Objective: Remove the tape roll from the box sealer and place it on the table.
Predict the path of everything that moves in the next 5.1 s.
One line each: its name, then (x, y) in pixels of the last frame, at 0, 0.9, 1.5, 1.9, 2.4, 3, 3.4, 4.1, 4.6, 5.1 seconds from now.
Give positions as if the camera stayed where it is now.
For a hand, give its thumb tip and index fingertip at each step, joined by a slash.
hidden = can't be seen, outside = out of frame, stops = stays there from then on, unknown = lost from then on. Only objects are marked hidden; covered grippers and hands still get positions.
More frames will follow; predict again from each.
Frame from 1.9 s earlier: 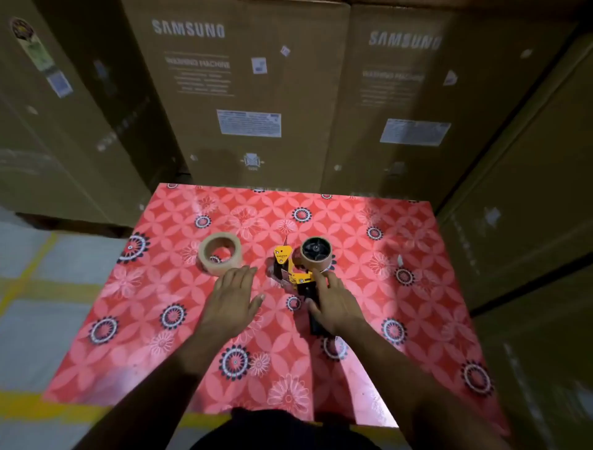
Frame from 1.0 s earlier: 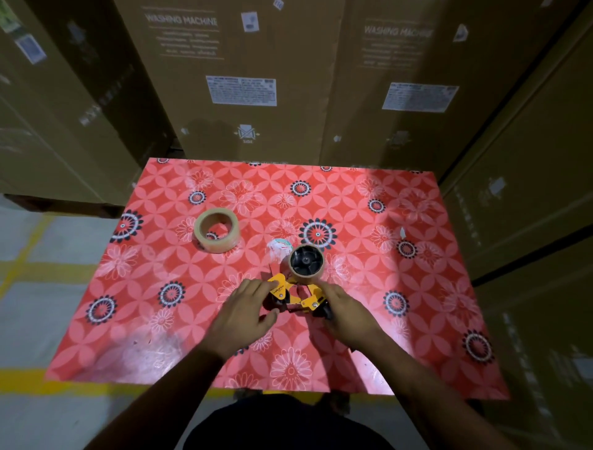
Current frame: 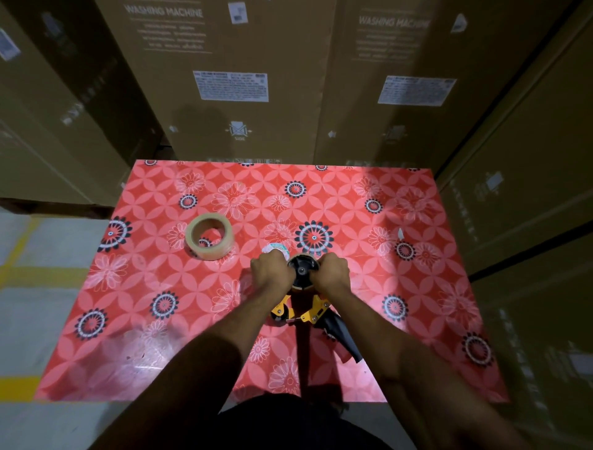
left hand: (287, 269)/(281, 273) (259, 249)/(276, 270) (259, 246)/(285, 269) (259, 248)/(284, 271) (258, 249)/(280, 270) (269, 246)/(263, 261) (268, 245)/(263, 263) (262, 248)/(270, 266) (260, 252)/(263, 268) (259, 248)/(264, 268)
right hand: (316, 275)/(319, 274) (310, 267)/(318, 270) (320, 266)/(318, 270) (316, 270)/(316, 263) (314, 268)/(312, 257) (316, 269)/(316, 260) (317, 265)/(314, 253) stops

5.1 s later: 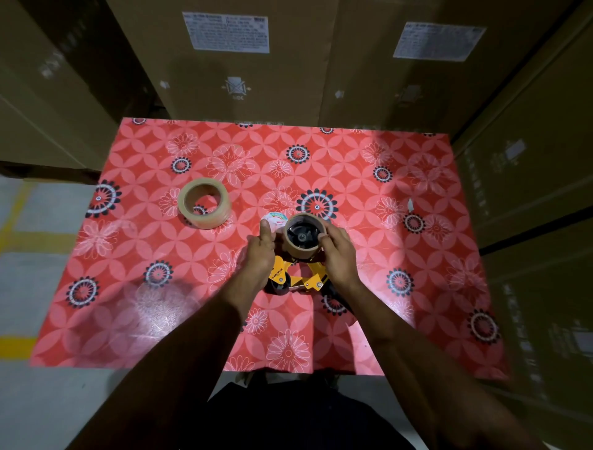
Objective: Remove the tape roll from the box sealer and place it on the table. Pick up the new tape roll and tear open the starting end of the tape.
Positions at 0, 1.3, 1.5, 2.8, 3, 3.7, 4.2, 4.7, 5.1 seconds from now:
yellow and black tape dispenser: (302, 276) (303, 276) (304, 275) (312, 273) (312, 274) (290, 255) (288, 252) (287, 250) (280, 240)
nearly empty brown tape roll: (304, 236) (303, 235) (304, 235) (362, 218) (361, 224) stops
full clear tape roll: (204, 203) (204, 203) (204, 203) (204, 203) (204, 203) (204, 203) (204, 203) (204, 202) (222, 228)
left hand: (258, 218)/(263, 239) (261, 214)/(267, 233) (260, 217)/(277, 232) (275, 239)/(277, 235) (268, 262)/(265, 251) (261, 267)/(254, 251) (271, 271)/(260, 240) (202, 228)/(209, 194) (224, 224)/(221, 201)
right hand: (321, 234)/(317, 223) (319, 228)/(314, 216) (323, 226)/(322, 227) (341, 231)/(374, 209) (349, 232)/(386, 208) (279, 272)/(284, 242) (289, 263)/(296, 234) (285, 263)/(296, 233) (267, 247)/(274, 222)

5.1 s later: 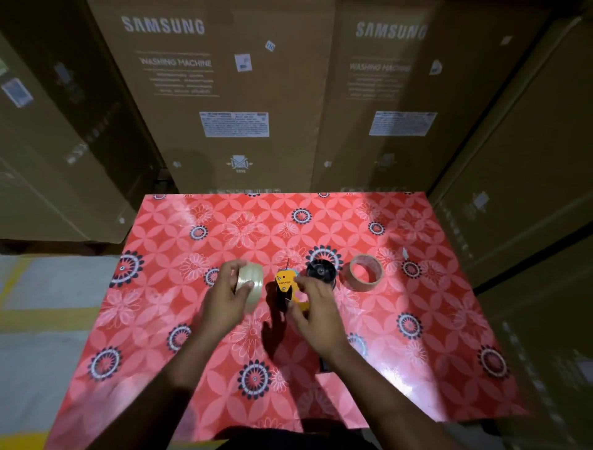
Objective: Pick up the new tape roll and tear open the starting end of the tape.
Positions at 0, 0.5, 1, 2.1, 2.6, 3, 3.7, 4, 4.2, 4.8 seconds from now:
yellow and black tape dispenser: (298, 293) (331, 299) stops
full clear tape roll: (247, 286) (301, 309) (319, 310) (321, 320) (321, 322) (320, 321) (329, 329) (319, 325) (321, 328) (311, 320)
left hand: (251, 282)/(248, 262) (293, 294)/(295, 285) (310, 304)/(309, 285) (318, 314)/(317, 296) (319, 320)/(314, 294) (323, 327)/(313, 293) (330, 354)/(316, 298) (316, 329)/(311, 298) (325, 339)/(311, 295) (306, 313)/(309, 309)
right hand: (291, 300)/(294, 277) (307, 297)/(298, 283) (325, 303)/(317, 283) (324, 315)/(317, 293) (327, 305)/(318, 288) (330, 302)/(321, 290) (336, 295)/(326, 301) (327, 334)/(316, 298) (323, 330)/(321, 299) (318, 330)/(316, 304)

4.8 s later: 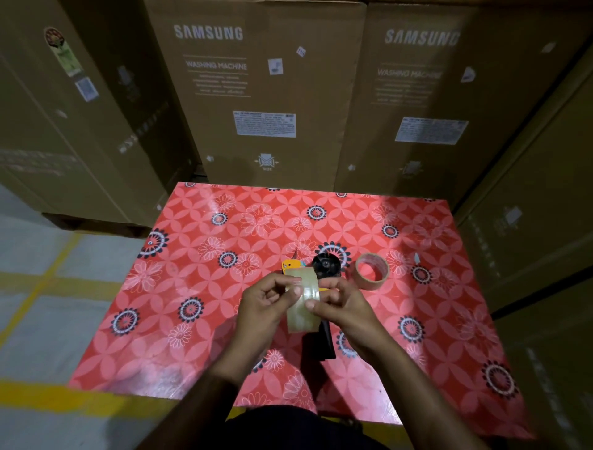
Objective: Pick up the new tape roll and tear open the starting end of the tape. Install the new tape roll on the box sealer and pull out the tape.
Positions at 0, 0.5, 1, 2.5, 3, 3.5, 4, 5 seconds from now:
yellow and black tape dispenser: (320, 283) (320, 283) (320, 283) (320, 283) (314, 261) (314, 269) (312, 275) (300, 282)
full clear tape roll: (302, 299) (304, 300) (309, 302) (329, 258) (325, 257) (324, 265) (320, 265) (326, 266)
left hand: (298, 291)/(300, 286) (294, 286)/(292, 288) (289, 276)/(291, 281) (271, 275)/(276, 270) (304, 263)/(310, 249) (300, 274)/(306, 259) (282, 294)/(288, 267) (275, 312)/(269, 325)
right hand: (306, 307)/(310, 286) (300, 308)/(295, 290) (300, 297)/(298, 283) (315, 281)/(343, 238) (305, 268)/(344, 242) (305, 285)/(341, 250) (314, 272)/(323, 246) (314, 322)/(314, 283)

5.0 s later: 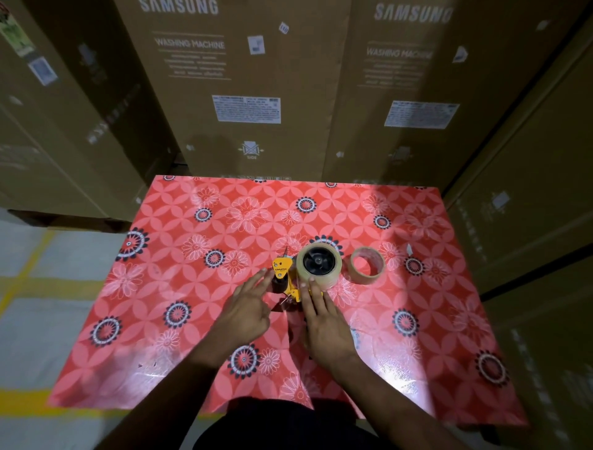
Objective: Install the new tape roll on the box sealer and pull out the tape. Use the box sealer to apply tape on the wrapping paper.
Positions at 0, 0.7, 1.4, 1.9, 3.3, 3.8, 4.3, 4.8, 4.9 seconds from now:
yellow and black tape dispenser: (294, 290) (313, 295) (316, 297) (308, 298) (295, 296) (308, 298) (310, 293) (301, 294) (294, 295)
full clear tape roll: (319, 264) (319, 264) (319, 265) (319, 264) (313, 263) (315, 264) (314, 263) (305, 253) (299, 248)
left hand: (267, 314)/(262, 328) (298, 292)/(296, 298) (297, 300)/(294, 304) (272, 322)/(262, 331) (244, 317)/(243, 315) (239, 317)/(244, 315) (230, 309)/(237, 312) (235, 306)/(228, 300) (230, 304)/(224, 297)
right hand: (308, 323)/(307, 282) (322, 360)/(305, 315) (328, 349)/(310, 300) (329, 328)/(310, 292) (304, 301)/(316, 286) (339, 277)/(311, 321) (326, 280)/(293, 324) (307, 284)/(310, 315) (304, 283)/(310, 313)

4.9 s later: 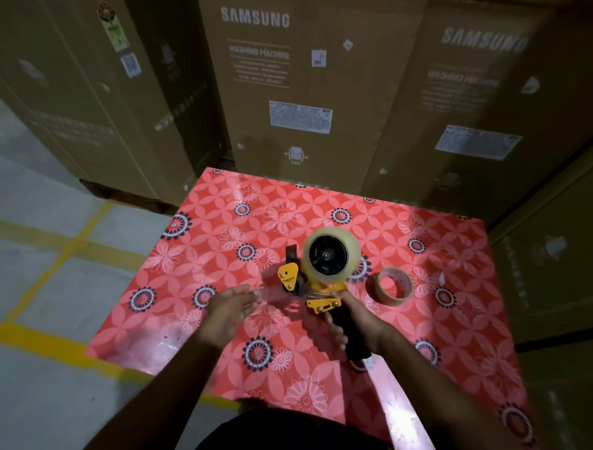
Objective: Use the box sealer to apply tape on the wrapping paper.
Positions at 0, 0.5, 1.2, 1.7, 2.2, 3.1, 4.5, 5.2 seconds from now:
yellow and black tape dispenser: (321, 299) (271, 296) (230, 278) (230, 281) (235, 278) (282, 296) (338, 309) (343, 268)
full clear tape roll: (330, 256) (275, 256) (230, 251) (230, 252) (235, 248) (280, 265) (327, 272) (327, 249)
left hand: (255, 297)/(251, 289) (206, 279)/(206, 276) (178, 264)/(173, 265) (186, 273)/(184, 253) (195, 280)/(191, 256) (231, 294)/(222, 266) (300, 334)/(288, 301) (266, 338)/(251, 284)
right hand: (329, 291)/(330, 321) (280, 296)/(286, 295) (243, 275)/(251, 289) (238, 276)/(242, 283) (249, 274)/(254, 285) (291, 292)/(310, 313) (348, 296)/(368, 322) (353, 265)/(365, 235)

